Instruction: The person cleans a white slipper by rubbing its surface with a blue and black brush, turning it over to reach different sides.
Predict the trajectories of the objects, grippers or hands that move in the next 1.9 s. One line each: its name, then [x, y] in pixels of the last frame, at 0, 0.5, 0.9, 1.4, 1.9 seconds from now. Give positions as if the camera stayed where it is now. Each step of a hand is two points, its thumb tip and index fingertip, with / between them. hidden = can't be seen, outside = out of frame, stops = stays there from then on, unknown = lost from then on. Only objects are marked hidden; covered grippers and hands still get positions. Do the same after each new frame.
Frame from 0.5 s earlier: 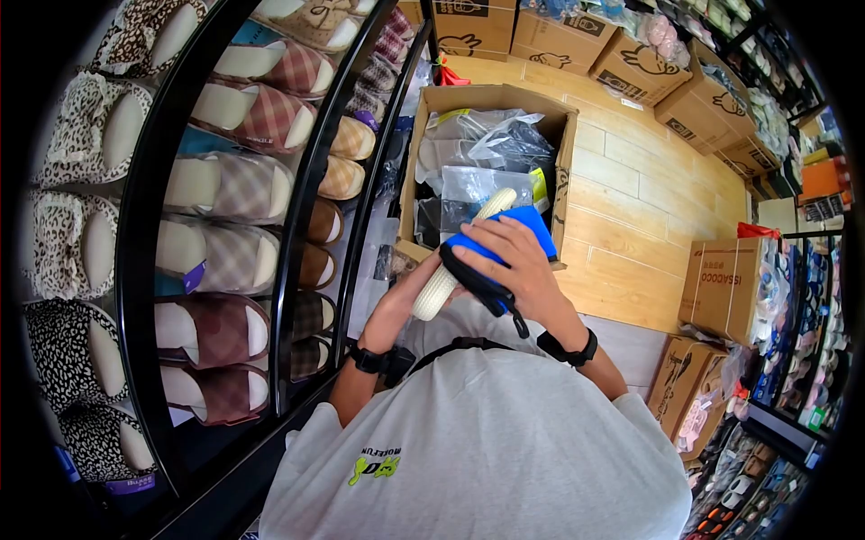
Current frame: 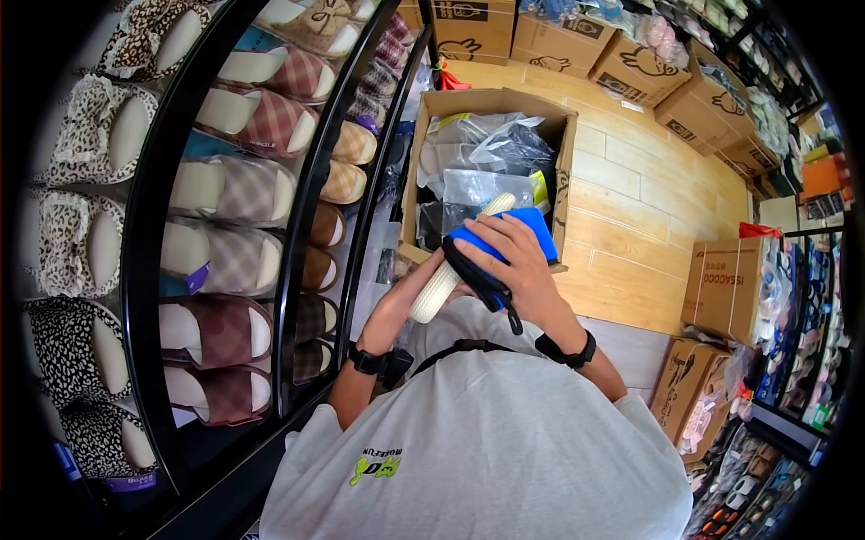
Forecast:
blue and black brush: [499, 254] [496, 255] [495, 258] [491, 259] [483, 264]
left hand: [435, 281]/[445, 257] [435, 288]/[443, 264] [443, 298]/[448, 259] [427, 285]/[442, 260] [420, 286]/[433, 259]
right hand: [477, 278]/[456, 238] [476, 280]/[454, 240] [476, 284]/[451, 252] [474, 285]/[445, 253] [469, 293]/[435, 266]

